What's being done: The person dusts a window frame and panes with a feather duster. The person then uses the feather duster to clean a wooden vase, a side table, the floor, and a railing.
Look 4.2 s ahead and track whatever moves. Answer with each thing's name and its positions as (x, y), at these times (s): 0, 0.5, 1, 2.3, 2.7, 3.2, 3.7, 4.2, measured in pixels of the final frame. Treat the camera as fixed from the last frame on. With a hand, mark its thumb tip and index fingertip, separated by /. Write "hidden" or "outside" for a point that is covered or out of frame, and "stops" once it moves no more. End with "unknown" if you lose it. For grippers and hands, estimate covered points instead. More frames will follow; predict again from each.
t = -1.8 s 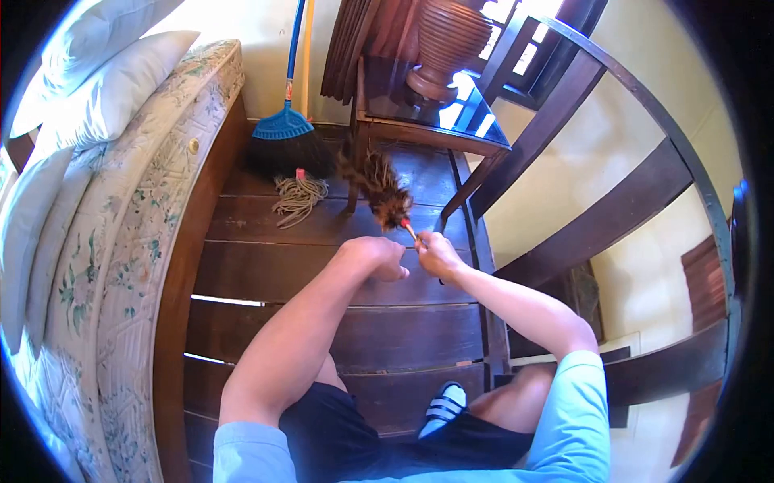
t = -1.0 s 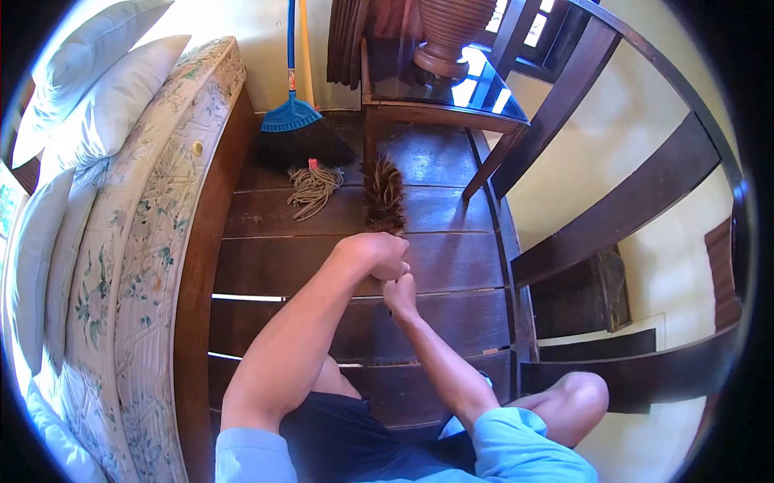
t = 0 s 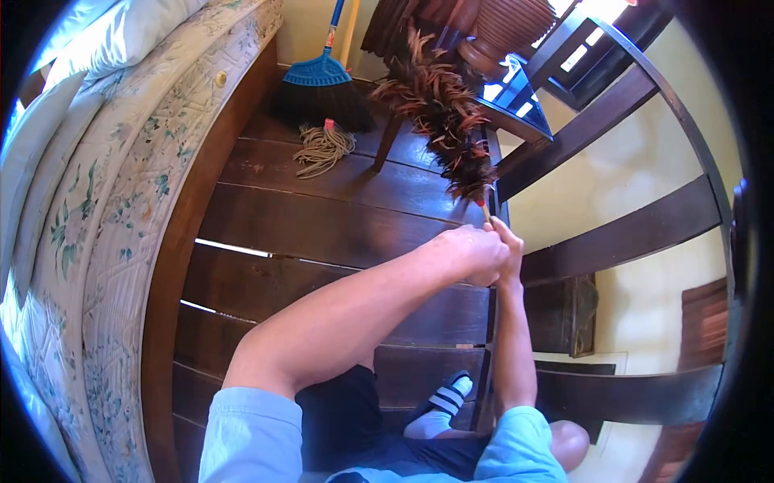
brown feather duster: (452, 139) (442, 145) (412, 177) (374, 60) (373, 106) (373, 102) (485, 294) hidden
left hand: (486, 275)/(483, 265) (465, 282)/(456, 266) (460, 277)/(449, 260) (380, 230)/(381, 224) (355, 216)/(357, 212) (360, 240)/(358, 240) (364, 359)/(368, 389) (302, 410)/(278, 429)
right hand: (484, 231)/(486, 221) (485, 215)/(487, 210) (462, 224)/(465, 224) (371, 95)/(364, 103) (369, 123)/(366, 120) (407, 181)/(411, 175) (559, 383)/(555, 383) unknown

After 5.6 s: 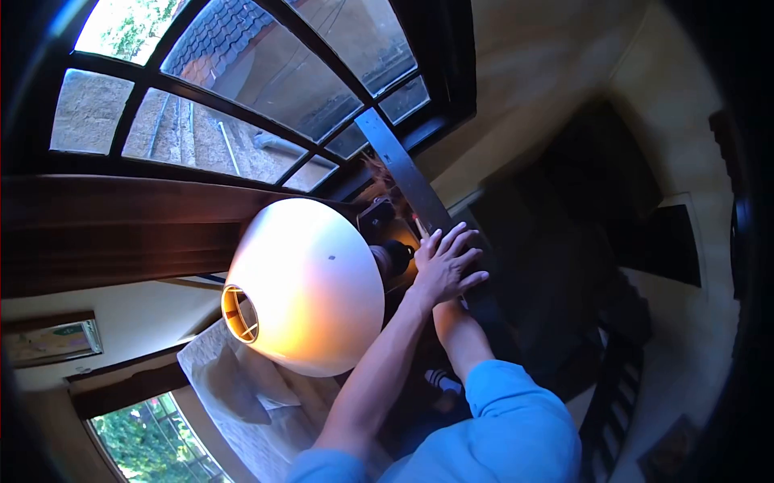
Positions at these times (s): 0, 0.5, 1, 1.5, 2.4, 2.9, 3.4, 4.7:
brown feather duster: (395, 196) (391, 191) (388, 178) (388, 189) (424, 229) (460, 283) (516, 352) (524, 459)
left hand: (485, 280)/(478, 255) (485, 276)/(477, 254) (483, 296)/(478, 281) (316, 384)/(314, 376) (318, 384)/(321, 380) (323, 389)/(327, 386) (366, 408)/(369, 403) outside
right hand: (425, 242)/(428, 233) (429, 245)/(431, 238) (437, 265)/(439, 259) (448, 254)/(451, 258) (433, 301)/(434, 303) (441, 342)/(443, 341) (472, 395)/(469, 394) (469, 473)/(472, 468)

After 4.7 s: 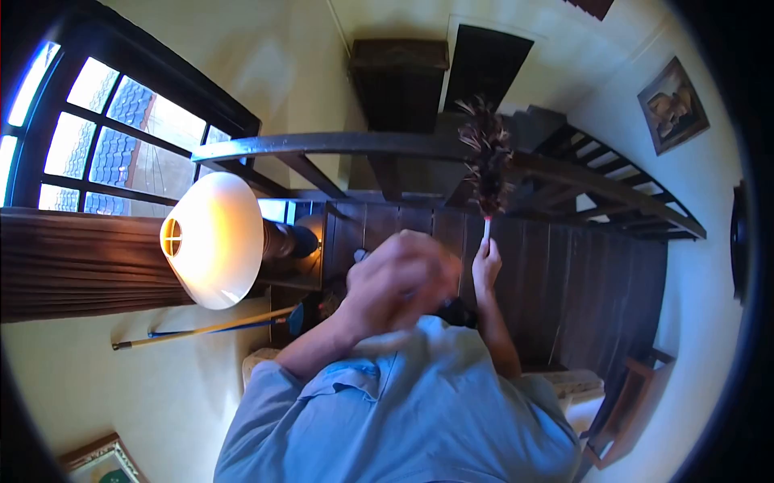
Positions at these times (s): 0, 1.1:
brown feather duster: (486, 171) (438, 173)
left hand: (447, 284)/(449, 269) (220, 464)/(229, 470)
right hand: (485, 239)/(486, 238) (438, 240)/(444, 238)

